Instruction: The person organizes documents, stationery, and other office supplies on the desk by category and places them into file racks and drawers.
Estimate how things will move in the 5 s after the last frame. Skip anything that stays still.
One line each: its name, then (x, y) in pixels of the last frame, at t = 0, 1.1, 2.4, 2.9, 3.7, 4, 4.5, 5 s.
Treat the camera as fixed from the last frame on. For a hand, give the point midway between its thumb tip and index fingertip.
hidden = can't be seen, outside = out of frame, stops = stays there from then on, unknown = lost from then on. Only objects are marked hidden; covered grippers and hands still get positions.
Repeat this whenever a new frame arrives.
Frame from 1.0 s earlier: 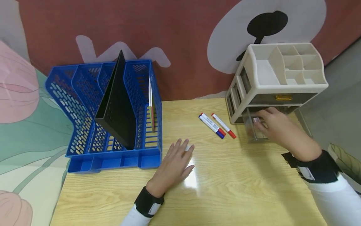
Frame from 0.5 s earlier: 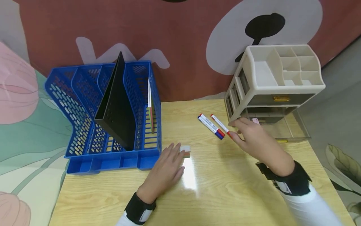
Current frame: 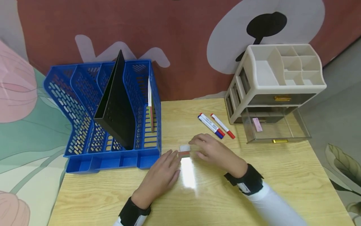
green and brown eraser: (184, 154) hidden (189, 153) (208, 148) hidden hidden hidden hidden
right hand: (194, 148) (181, 155) (192, 156) (210, 151) (266, 129) (273, 123) (269, 123) (269, 122)

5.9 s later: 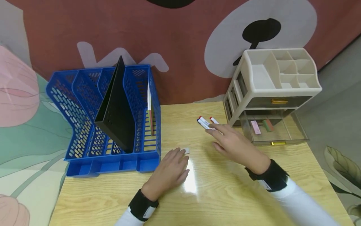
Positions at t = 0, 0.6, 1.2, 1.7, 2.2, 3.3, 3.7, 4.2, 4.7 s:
white eraser: (186, 151) (186, 151) (187, 153) (188, 155) hidden (274, 124) (277, 119) (273, 120) (274, 116)
left hand: (189, 165) (185, 166) (179, 170) (180, 168) (181, 168) (193, 162) (200, 163) (206, 163) (204, 162)
right hand: (211, 138) (186, 151) (182, 155) (192, 156) (204, 152) (272, 123) (279, 120) (274, 122) (285, 123)

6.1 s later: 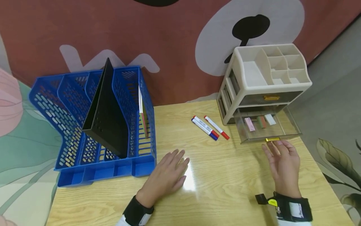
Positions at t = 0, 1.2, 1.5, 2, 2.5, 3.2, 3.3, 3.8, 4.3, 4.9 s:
clear middle drawer with gold handle: (267, 125) (261, 115) (258, 113) (259, 110) stops
clear bottom drawer with gold handle: hidden hidden hidden (248, 119) (248, 119) (251, 119) (251, 119) (254, 126) (257, 131) (257, 132)
left hand: (188, 169) (187, 173) (186, 172) (184, 170) (187, 167) (198, 161) (198, 161) unknown
right hand: (281, 141) (270, 119) (267, 112) (266, 109) (262, 117) (255, 118) (256, 119) (260, 132) (264, 141) (274, 145)

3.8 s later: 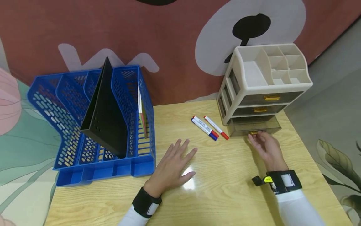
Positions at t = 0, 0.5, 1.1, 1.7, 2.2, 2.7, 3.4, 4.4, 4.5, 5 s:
blue-capped marker: (204, 129) (204, 129) (204, 129) (204, 129) (204, 129) (204, 129) (197, 126) (196, 133) (197, 132) (212, 131)
right hand: (260, 132) (264, 142) (274, 146) (264, 138) (225, 130) (208, 131) (209, 129) (204, 138) (206, 139) (223, 137)

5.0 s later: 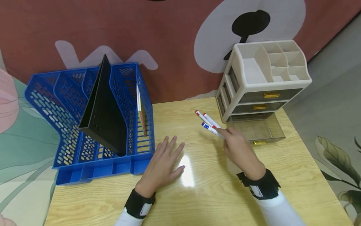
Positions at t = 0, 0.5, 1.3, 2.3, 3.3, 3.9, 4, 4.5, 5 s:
blue-capped marker: (212, 129) (235, 128) (247, 122) (236, 127) hidden (236, 129) stops
red-capped marker: (205, 120) (205, 120) (205, 120) (205, 120) (205, 120) (200, 116) (199, 116) (194, 120) (190, 135)
left hand: (186, 156) (192, 156) (200, 160) (191, 157) (183, 159) stops
right hand: (223, 135) (248, 135) (252, 124) (237, 129) (221, 121) (211, 123) (211, 121) (206, 125) (199, 138)

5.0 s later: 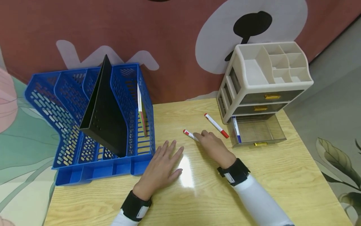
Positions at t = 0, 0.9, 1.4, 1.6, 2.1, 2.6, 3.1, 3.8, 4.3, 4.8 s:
red-capped marker: (192, 136) (217, 136) (244, 129) (249, 128) (254, 124) (247, 125) (245, 127) stops
left hand: (184, 160) (194, 158) (201, 163) (203, 165) (205, 166) (204, 165) (200, 163) (199, 156) (190, 153) (186, 155)
right hand: (199, 138) (227, 142) (253, 136) (259, 134) (259, 127) (250, 128) (248, 130) (228, 125) (214, 123) (216, 126)

